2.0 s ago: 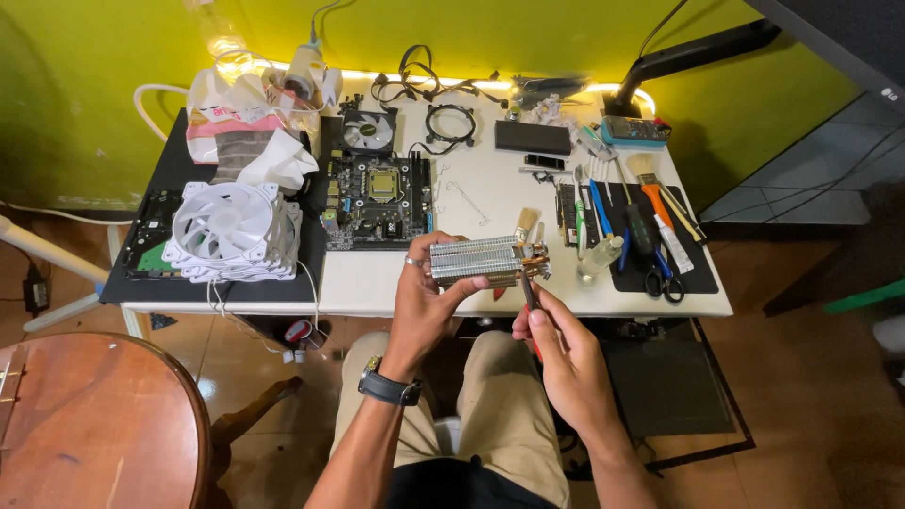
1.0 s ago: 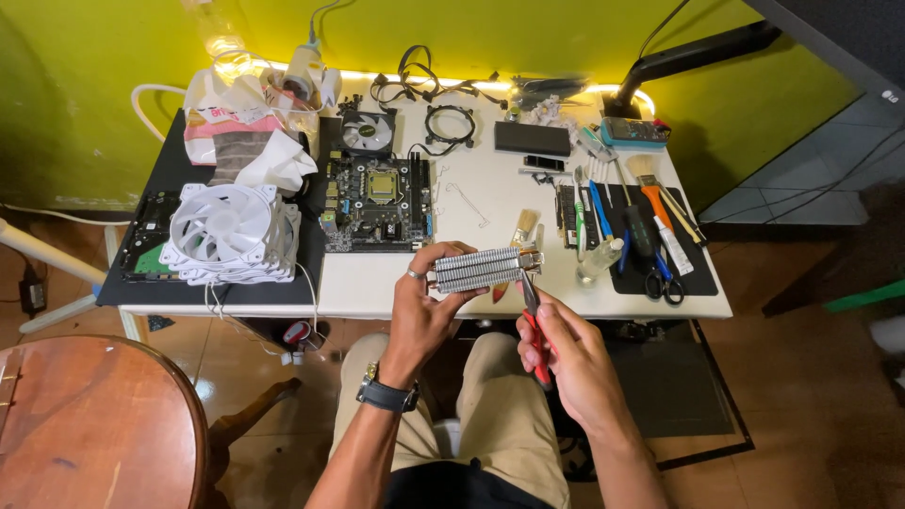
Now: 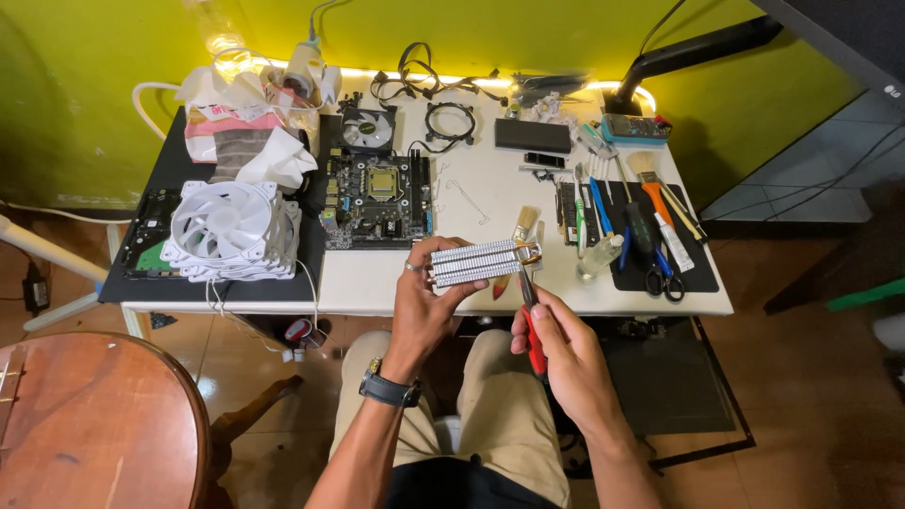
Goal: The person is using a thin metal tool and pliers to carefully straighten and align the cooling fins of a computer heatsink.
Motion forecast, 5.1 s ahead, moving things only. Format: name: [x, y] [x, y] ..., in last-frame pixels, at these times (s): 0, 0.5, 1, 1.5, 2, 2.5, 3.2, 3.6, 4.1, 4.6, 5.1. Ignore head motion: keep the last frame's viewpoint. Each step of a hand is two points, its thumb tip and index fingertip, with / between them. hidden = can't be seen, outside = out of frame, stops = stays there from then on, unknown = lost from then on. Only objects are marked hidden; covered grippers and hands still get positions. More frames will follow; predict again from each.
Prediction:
finned metal heatsink with copper pipes: [481, 262] [482, 263] [483, 263] [485, 262] [485, 266] [482, 261] [487, 275] [485, 277] [466, 277] [424, 269] [387, 259]
red-handled pliers: [533, 320] [535, 321] [533, 301] [533, 316] [534, 309] [535, 323] [540, 316] [543, 318] [560, 296] [487, 207] [546, 152]
left hand: [484, 286]/[459, 250] [481, 287]/[460, 251] [483, 286]/[466, 250] [479, 284]/[463, 253] [479, 286]/[461, 253] [482, 276]/[455, 240] [485, 270]/[469, 250] [480, 267]/[465, 252] [458, 260]/[440, 237] [395, 259]/[394, 252] [358, 253]/[357, 243]
right hand: [539, 307]/[510, 295] [541, 305]/[516, 277] [540, 311]/[530, 277] [538, 308]/[515, 285] [538, 313]/[517, 285] [545, 313]/[520, 283] [547, 310]/[534, 286] [559, 306]/[536, 287] [577, 285]/[565, 264] [474, 215]/[494, 196] [537, 160]/[549, 144]

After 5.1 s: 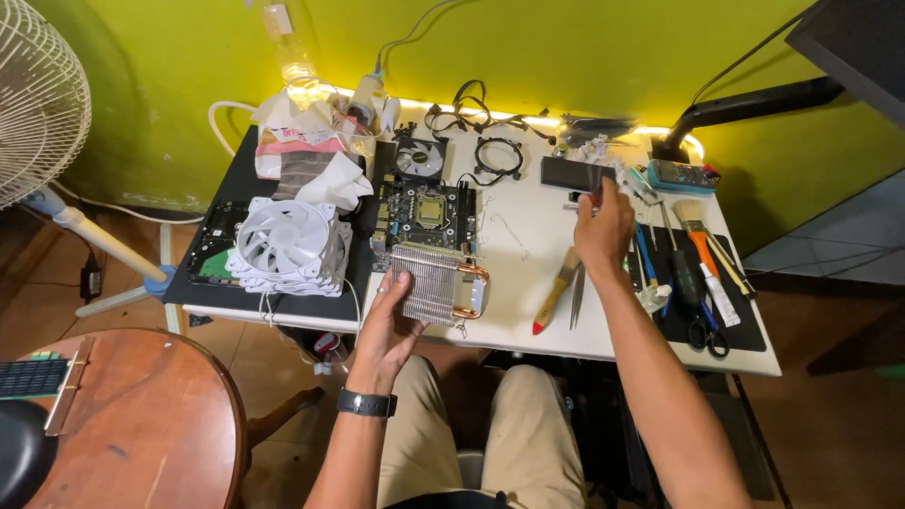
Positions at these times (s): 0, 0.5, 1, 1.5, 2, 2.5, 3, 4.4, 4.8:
finned metal heatsink with copper pipes: [431, 284] [469, 290] [481, 276] [523, 275] [507, 265] [507, 260] [510, 266] stops
red-handled pliers: [595, 192] [717, 243] [718, 252] [718, 264] stops
thin metal tweezers: [577, 297] [577, 297] [577, 297] [585, 305] [593, 314] [579, 320] [568, 327] [570, 321] [564, 330]
left hand: [405, 276]/[403, 265] [449, 261]/[460, 276] [465, 269]/[466, 280] [495, 284]/[500, 246] [481, 269]/[492, 255] [514, 310]/[490, 253] [512, 308]/[491, 255] stops
right hand: [585, 199]/[598, 185] [704, 247]/[718, 240] [678, 224]/[683, 216] [580, 296]/[584, 292] [586, 327]/[586, 300] [568, 316]/[560, 304] [550, 317]/[546, 304] [562, 318]/[557, 306] [552, 319]/[548, 308]

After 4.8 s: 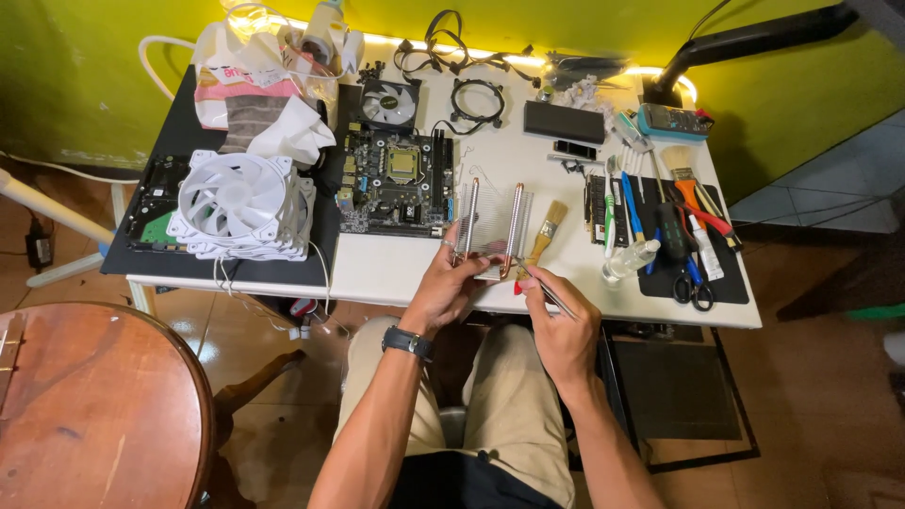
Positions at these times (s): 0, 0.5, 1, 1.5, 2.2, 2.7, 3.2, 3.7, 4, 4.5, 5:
thin metal tweezers: [547, 291] [549, 294] [577, 285] [519, 281] [565, 281] [557, 285] [536, 287] [525, 288] stops
left hand: [489, 264]/[471, 214] [486, 265]/[473, 219] [475, 262]/[475, 236] [474, 258]/[479, 258] [493, 263]/[464, 211] [492, 266]/[467, 213] stops
right hand: [534, 280]/[530, 268] [534, 280]/[528, 269] [569, 269]/[545, 270] [483, 274]/[495, 258] [586, 263]/[552, 258] [545, 269]/[532, 267] [524, 274]/[513, 265] [514, 272]/[504, 262] stops

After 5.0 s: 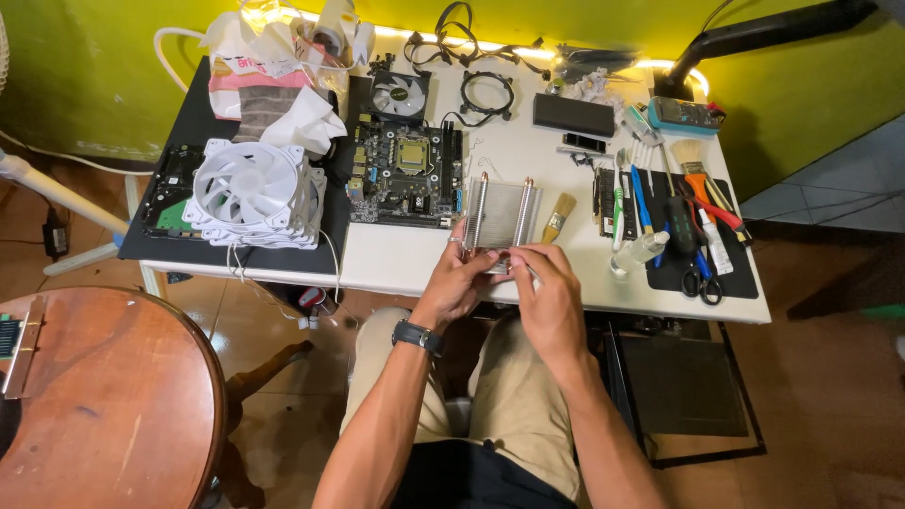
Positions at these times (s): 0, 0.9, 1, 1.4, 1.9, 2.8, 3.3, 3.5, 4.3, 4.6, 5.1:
finned metal heatsink with copper pipes: [501, 219] [499, 218] [499, 219] [504, 219] [506, 219] [496, 216] [496, 218] [498, 218] [502, 218] [503, 220] [526, 235]
thin metal tweezers: [532, 274] [545, 278] [545, 280] [517, 271] [519, 271] [563, 278] [560, 285] [558, 284] [518, 280] [558, 288] [574, 279]
left hand: [500, 257]/[480, 211] [497, 256]/[476, 211] [498, 256]/[478, 210] [501, 258]/[482, 217] [500, 258]/[484, 213] [497, 259]/[477, 211] [498, 260]/[478, 210] [496, 260]/[478, 211] [495, 261]/[484, 214] [487, 255]/[481, 217] [492, 267]/[500, 222]
right hand: [516, 260]/[511, 249] [536, 263]/[527, 255] [532, 262]/[523, 255] [501, 259]/[495, 252] [503, 261]/[494, 253] [557, 266]/[546, 263] [544, 277]/[547, 269] [546, 275]/[540, 271] [512, 273]/[506, 267] [587, 279]/[551, 277] [550, 267]/[554, 249]

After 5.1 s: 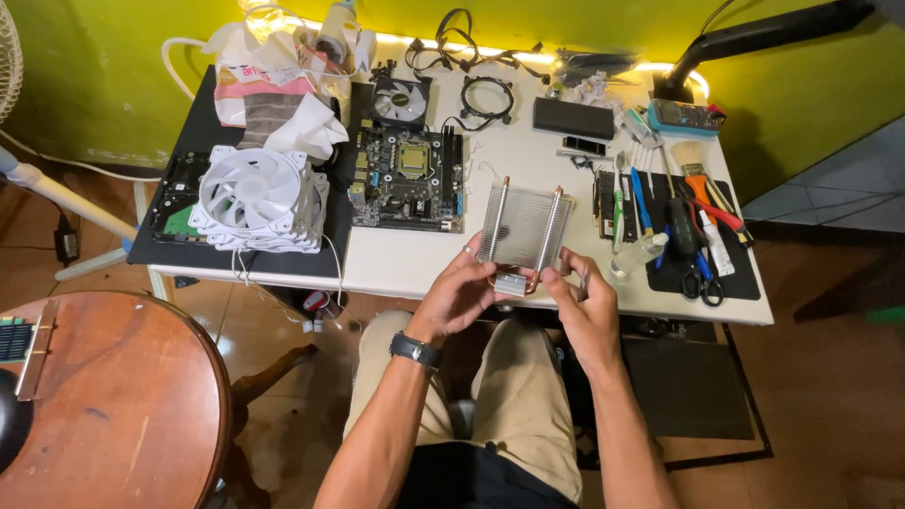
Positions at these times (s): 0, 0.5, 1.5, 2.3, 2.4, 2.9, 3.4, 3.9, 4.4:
finned metal heatsink with copper pipes: [525, 236] [535, 239] [533, 251] [537, 255] [537, 256] [544, 253] [503, 274] [441, 253] [448, 250]
thin metal tweezers: [573, 280] [602, 288] [605, 297] [561, 317] [560, 316] [581, 292] [562, 336] [510, 231] [506, 245]
left hand: [492, 268]/[500, 223] [495, 287]/[505, 229] [491, 246]/[486, 205] [518, 269]/[510, 208] [523, 274]/[513, 207] [540, 297]/[522, 204] [460, 254]/[472, 226] [379, 214]/[441, 239] [425, 229]/[465, 234]
right hand: [548, 268]/[553, 250] [562, 273]/[561, 258] [565, 280]/[563, 264] [558, 269]/[530, 250] [557, 268]/[530, 248] [569, 264]/[547, 244] [539, 261]/[521, 272] [508, 234]/[510, 227] [548, 198]/[553, 190]

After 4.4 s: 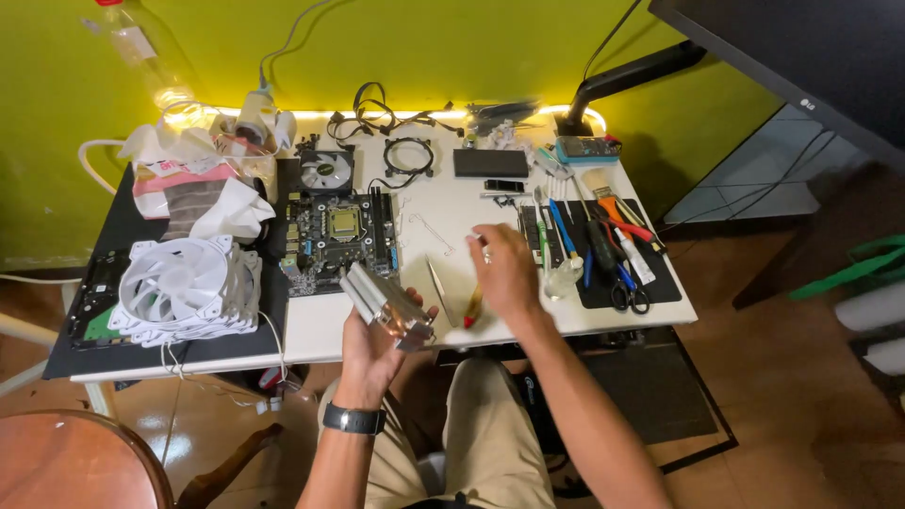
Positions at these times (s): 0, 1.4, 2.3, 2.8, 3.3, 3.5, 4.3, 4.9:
finned metal heatsink with copper pipes: [385, 305] [430, 280] [417, 289] [417, 289] [419, 291] [415, 289] [420, 289] [410, 284]
red-handled pliers: [632, 228] [535, 354] [469, 363] [470, 363] [479, 369] [476, 367] [477, 365] [484, 367]
left hand: [358, 289]/[400, 286] [392, 255]/[408, 246] [376, 262]/[395, 249] [376, 261]/[397, 247] [380, 262]/[399, 250] [374, 259]/[407, 251] [383, 259]/[412, 247] [374, 261]/[409, 252]
right hand: [469, 242]/[473, 233] [530, 369]/[509, 354] [469, 392]/[439, 379] [468, 389]/[441, 380] [468, 391]/[452, 379] [468, 391]/[445, 376] [469, 390]/[447, 372] [476, 397]/[455, 375]

